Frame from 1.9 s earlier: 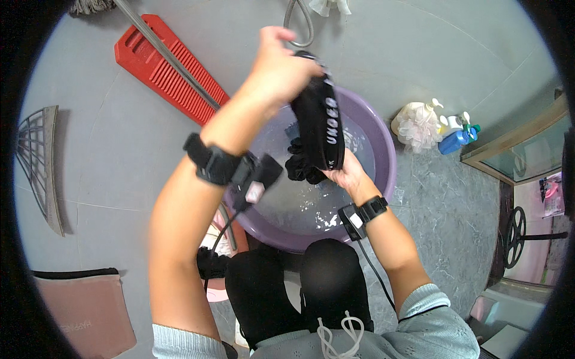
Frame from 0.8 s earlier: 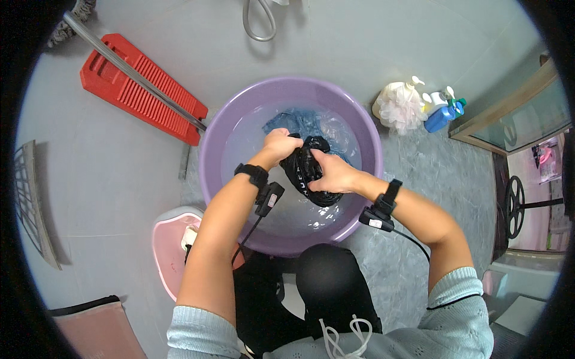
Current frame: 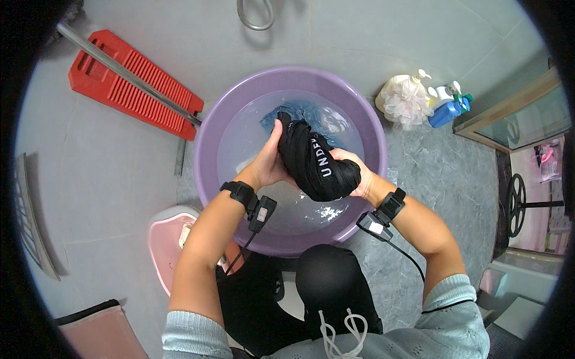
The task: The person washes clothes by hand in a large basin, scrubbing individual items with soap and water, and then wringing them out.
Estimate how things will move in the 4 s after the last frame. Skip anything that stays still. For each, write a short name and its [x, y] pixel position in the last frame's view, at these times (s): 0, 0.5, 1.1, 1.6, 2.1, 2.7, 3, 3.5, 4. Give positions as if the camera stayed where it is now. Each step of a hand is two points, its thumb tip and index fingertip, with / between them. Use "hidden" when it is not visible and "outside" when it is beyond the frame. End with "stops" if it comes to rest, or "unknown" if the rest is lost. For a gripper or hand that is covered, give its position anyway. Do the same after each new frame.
black underwear with white lettering: [314, 163] [304, 168] [311, 176] [308, 177] [309, 179] [297, 166] [294, 164] [298, 148] [277, 140]
left hand: [277, 120]/[309, 134] [300, 132]/[301, 133] [306, 155]/[309, 152] [297, 143]/[296, 140] [302, 149]/[301, 130] [297, 143]/[289, 143] [300, 147]/[291, 146] [302, 156]/[303, 137] [255, 132]/[250, 133]
right hand: [324, 154]/[309, 161] [299, 176]/[296, 170] [308, 197]/[305, 163] [306, 159]/[298, 160] [305, 173]/[297, 157] [289, 183]/[304, 161] [293, 182]/[300, 156] [311, 141]/[293, 162] [304, 125]/[295, 119]

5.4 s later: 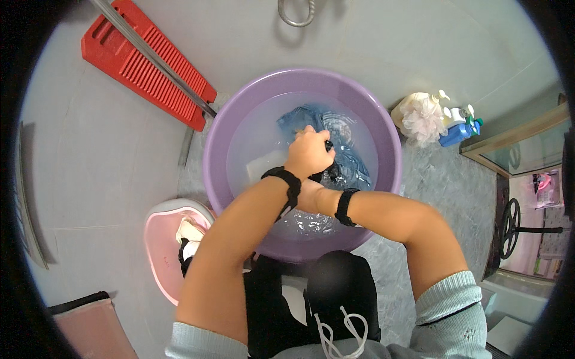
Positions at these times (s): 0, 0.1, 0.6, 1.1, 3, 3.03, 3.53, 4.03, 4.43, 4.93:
black underwear with white lettering: [327, 169] [331, 171] [270, 165] [180, 244] [198, 225] stops
white underwear: [267, 167] [267, 167] [267, 167] [267, 167] [306, 188] [305, 190] [303, 211] [308, 202] [309, 198] [304, 177]
left hand: [331, 152]/[326, 139] [334, 158]/[332, 144] [284, 148]/[273, 142] [168, 252]/[149, 243] [275, 191]/[272, 185] [273, 190]/[271, 184] [273, 198]/[273, 194] [274, 192]/[277, 190] [258, 183]/[261, 183] [228, 175]/[240, 172]
right hand: [298, 203]/[295, 196] [291, 205]/[281, 196] [303, 202]/[286, 204] [187, 200]/[187, 181] [341, 199]/[333, 192] [341, 195]/[332, 188] [338, 203]/[335, 199] [328, 182]/[333, 182] [344, 170]/[347, 171] [352, 152]/[349, 157]

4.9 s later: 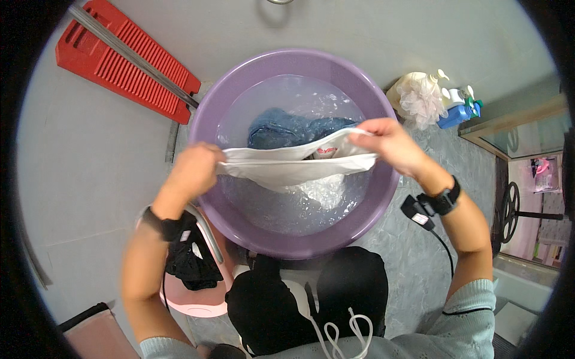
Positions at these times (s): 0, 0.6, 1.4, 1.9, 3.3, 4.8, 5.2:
white underwear: [296, 168] [303, 180] [306, 175] [305, 179] [318, 182] [327, 140] [321, 127]
left hand: [213, 170]/[226, 166] [262, 202]/[265, 197] [245, 195]/[253, 185] [271, 205]/[271, 203] [274, 195]/[268, 165] [324, 143]/[321, 114] [292, 109]/[332, 128]
right hand: [350, 138]/[346, 144] [333, 191]/[337, 182] [360, 139]/[356, 136] [330, 190]/[329, 190] [320, 167]/[328, 172] [335, 118]/[315, 120] [352, 130]/[324, 118]

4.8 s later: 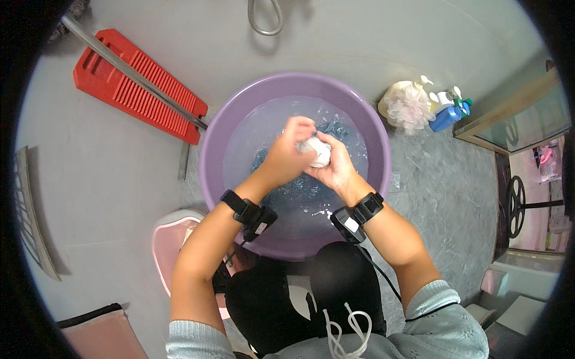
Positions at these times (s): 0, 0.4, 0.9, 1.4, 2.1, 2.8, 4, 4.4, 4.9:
white underwear: [315, 152] [310, 141] [305, 146] [302, 150] [303, 152] [306, 161] [300, 163] [302, 165] [304, 146]
left hand: [312, 155]/[308, 131] [284, 128]/[322, 142] [308, 135]/[298, 120] [309, 136]/[281, 126] [292, 118]/[300, 120] [311, 141]/[286, 131] [301, 139]/[297, 137] [307, 146]/[306, 146] [301, 129]/[294, 126]
right hand: [322, 132]/[306, 136] [335, 141]/[311, 134] [301, 170]/[305, 163] [293, 166]/[301, 144] [322, 146]/[297, 156] [296, 177]/[310, 151] [299, 183]/[307, 170] [315, 184]/[315, 162] [312, 152]/[315, 130]

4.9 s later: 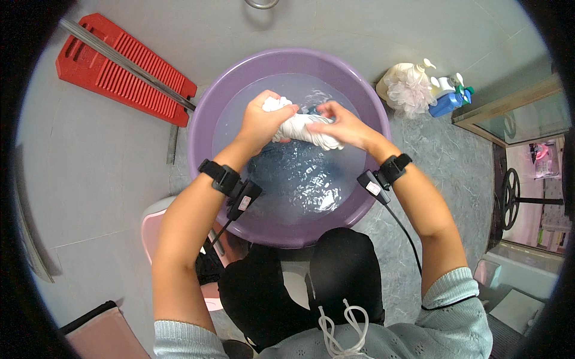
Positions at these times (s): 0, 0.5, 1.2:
white underwear: [300, 126] [288, 130] [298, 159]
left hand: [296, 107]/[289, 104] [272, 122]/[271, 126] [319, 132]/[313, 134]
right hand: [309, 132]/[312, 109] [304, 110]/[312, 104] [294, 205]/[290, 202]

